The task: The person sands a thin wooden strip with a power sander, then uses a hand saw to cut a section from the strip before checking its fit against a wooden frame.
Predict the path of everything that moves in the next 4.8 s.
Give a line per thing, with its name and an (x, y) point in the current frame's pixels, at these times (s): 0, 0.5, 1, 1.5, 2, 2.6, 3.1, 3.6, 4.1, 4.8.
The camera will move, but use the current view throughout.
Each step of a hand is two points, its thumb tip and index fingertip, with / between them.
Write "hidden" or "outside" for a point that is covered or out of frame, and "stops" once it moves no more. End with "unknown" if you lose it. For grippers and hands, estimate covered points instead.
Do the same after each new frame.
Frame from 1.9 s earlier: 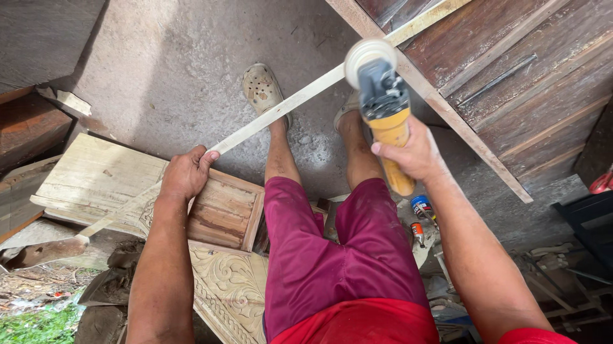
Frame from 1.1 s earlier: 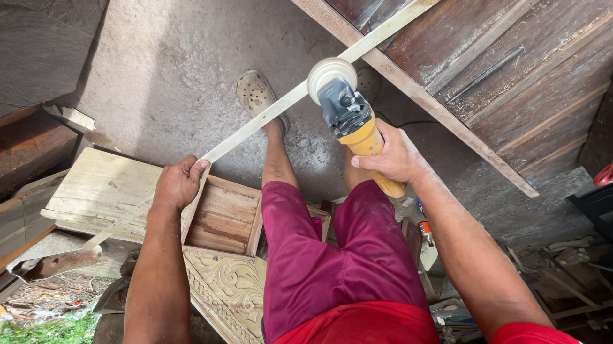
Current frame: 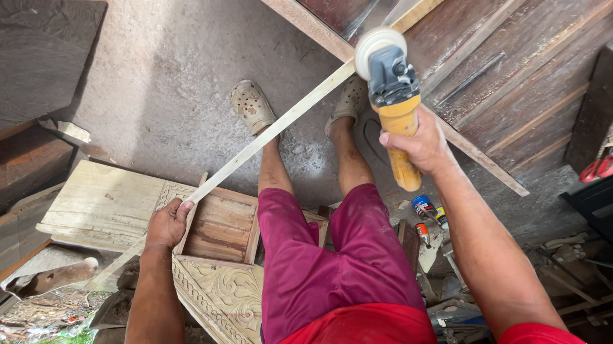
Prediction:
long thin pale wooden strip: (273, 130) (289, 134) (297, 132) (289, 129) (289, 129) (300, 115) (304, 111) (302, 114) (293, 122) (287, 132)
yellow power sander: (396, 105) (448, 84) (416, 133) (409, 126) (388, 120) (473, 34) (474, 37) (500, 19) (399, 107) (394, 111)
left hand: (191, 200)/(182, 210) (199, 215)/(194, 225) (213, 220)/(203, 232) (215, 214)/(206, 227) (215, 212)/(207, 224) (216, 215)/(210, 224) (218, 215)/(212, 224) (218, 216)/(213, 226) (214, 214)/(210, 225) (214, 211)/(209, 222)
right hand: (382, 139)/(387, 117) (433, 120)/(428, 97) (410, 170)/(403, 147) (402, 161)/(399, 136) (391, 154)/(387, 129) (455, 74)/(455, 50) (461, 76)/(455, 53) (486, 59)/(473, 37) (400, 140)/(391, 121) (386, 142)/(385, 119)

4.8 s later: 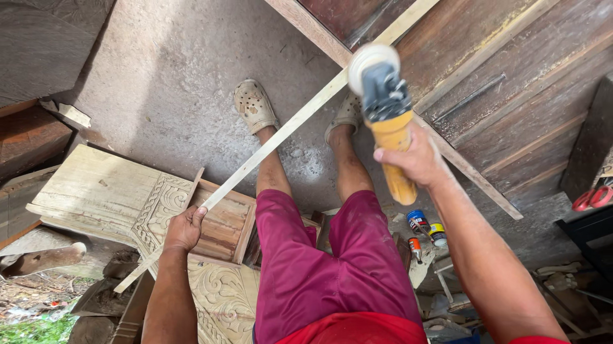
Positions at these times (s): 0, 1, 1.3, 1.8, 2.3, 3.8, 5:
long thin pale wooden strip: (284, 132) (264, 127) (254, 130) (249, 129) (259, 137) (273, 127) (261, 131)
yellow power sander: (389, 119) (330, 176) (287, 193) (311, 163) (382, 130) (429, 116) (428, 101)
left hand: (204, 206)/(199, 217) (220, 172)/(218, 164) (208, 172)/(209, 168) (204, 172)/(206, 169) (192, 198)/(183, 205) (197, 188)/(194, 182) (181, 185)/(187, 178)
right hand: (379, 150)/(380, 127) (330, 211)/(328, 180) (292, 224)/(293, 191) (306, 195)/(308, 166) (369, 174)/(371, 149) (415, 163)/(408, 133) (408, 144)/(406, 128)

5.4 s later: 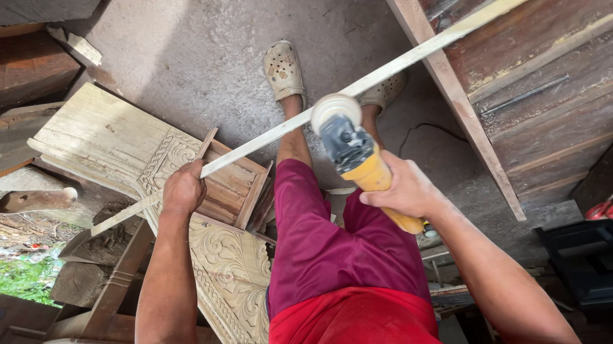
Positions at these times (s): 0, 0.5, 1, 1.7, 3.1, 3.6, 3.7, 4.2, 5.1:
long thin pale wooden strip: (297, 121) (325, 107) (326, 102) (373, 54) (367, 70) (376, 62) (384, 62) (397, 16) (397, 16)
yellow power sander: (362, 162) (518, 93) outside (514, 152) (371, 166) (502, 124) (535, 136) (548, 157) outside
left hand: (199, 173)/(202, 170) (199, 177)/(203, 169) (192, 169)/(194, 162) (291, 80)/(301, 57) (250, 105)/(263, 90) (261, 99)/(270, 86) (278, 93)/(283, 77) (418, 231)/(447, 213) (501, 252)/(498, 209)
right hand: (366, 197)/(371, 164) (477, 135)/(479, 115) outside (474, 194)/(467, 161) (359, 191)/(361, 157) (460, 151)/(457, 130) (484, 157)/(478, 133) (457, 173)/(447, 153) (574, 222)/(556, 185)

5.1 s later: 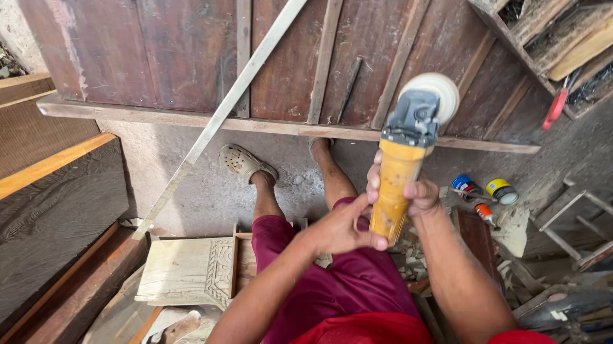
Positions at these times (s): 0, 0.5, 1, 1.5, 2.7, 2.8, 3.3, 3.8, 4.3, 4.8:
long thin pale wooden strip: (235, 94) (242, 78) (276, 71) (167, 34) outside outside outside outside (249, 104) (228, 139)
yellow power sander: (405, 153) (442, 111) (435, 113) (416, 120) (416, 120) (416, 120) hidden hidden hidden hidden
left hand: (380, 242)/(377, 197) (245, 115)/(228, 84) (236, 168)/(230, 151) (170, 193)/(157, 175) outside outside outside (27, 91)/(31, 92) outside outside
right hand: (400, 188)/(379, 159) (409, 129)/(440, 114) (408, 128)/(441, 106) (351, 198)/(366, 173) outside outside outside (78, 210)/(108, 190) (41, 180)/(50, 187) outside

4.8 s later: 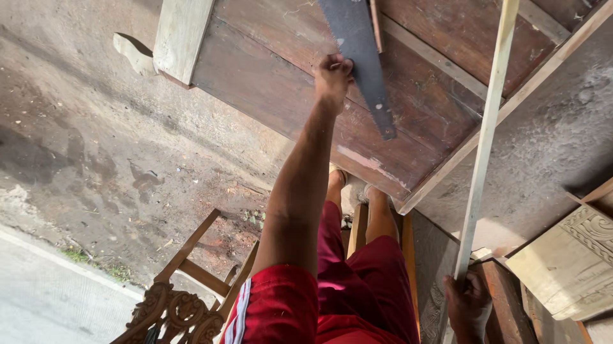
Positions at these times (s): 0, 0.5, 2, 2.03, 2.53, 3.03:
long thin pale wooden strip: (488, 129) (449, 119) (339, 164) (338, 163) (329, 161) (328, 160)
hand saw with yellow handle: (350, 24) (444, 32) stops
left hand: (348, 62)/(345, 58) (357, 105)/(345, 82) (266, 126)/(276, 112) (264, 125)/(274, 111) (250, 122)/(263, 109) (244, 122)/(260, 109)
right hand: (447, 279)/(451, 281) (478, 271)/(485, 273) (426, 228)/(437, 225) (425, 226)/(437, 224) (408, 219)/(419, 216) (403, 212)/(414, 207)

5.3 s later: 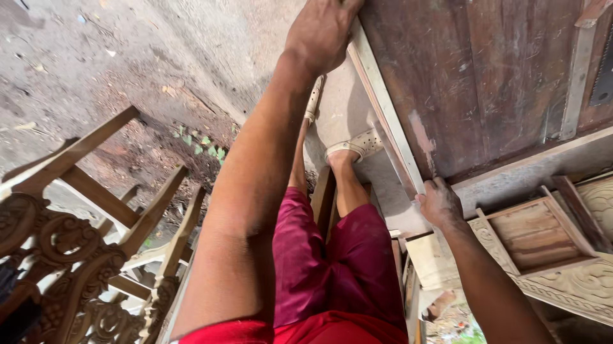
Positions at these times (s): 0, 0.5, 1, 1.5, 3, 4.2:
long thin pale wooden strip: (393, 124) (444, 102) (451, 97) (448, 105) (450, 130) (456, 88)
hand saw with yellow handle: (605, 67) (605, 67) (605, 67) hidden outside (440, 239)
short reddish-brown wooden stick: (594, 11) (594, 11) (594, 11) hidden outside outside
left hand: (342, 22)/(359, 3) outside outside (444, 50)/(469, 37) outside (500, 172)/(506, 168)
right hand: (416, 197)/(426, 190) (473, 200)/(482, 191) (476, 178)/(484, 169) (470, 169)/(480, 160) (393, 206)/(409, 201) (376, 269)/(382, 271)

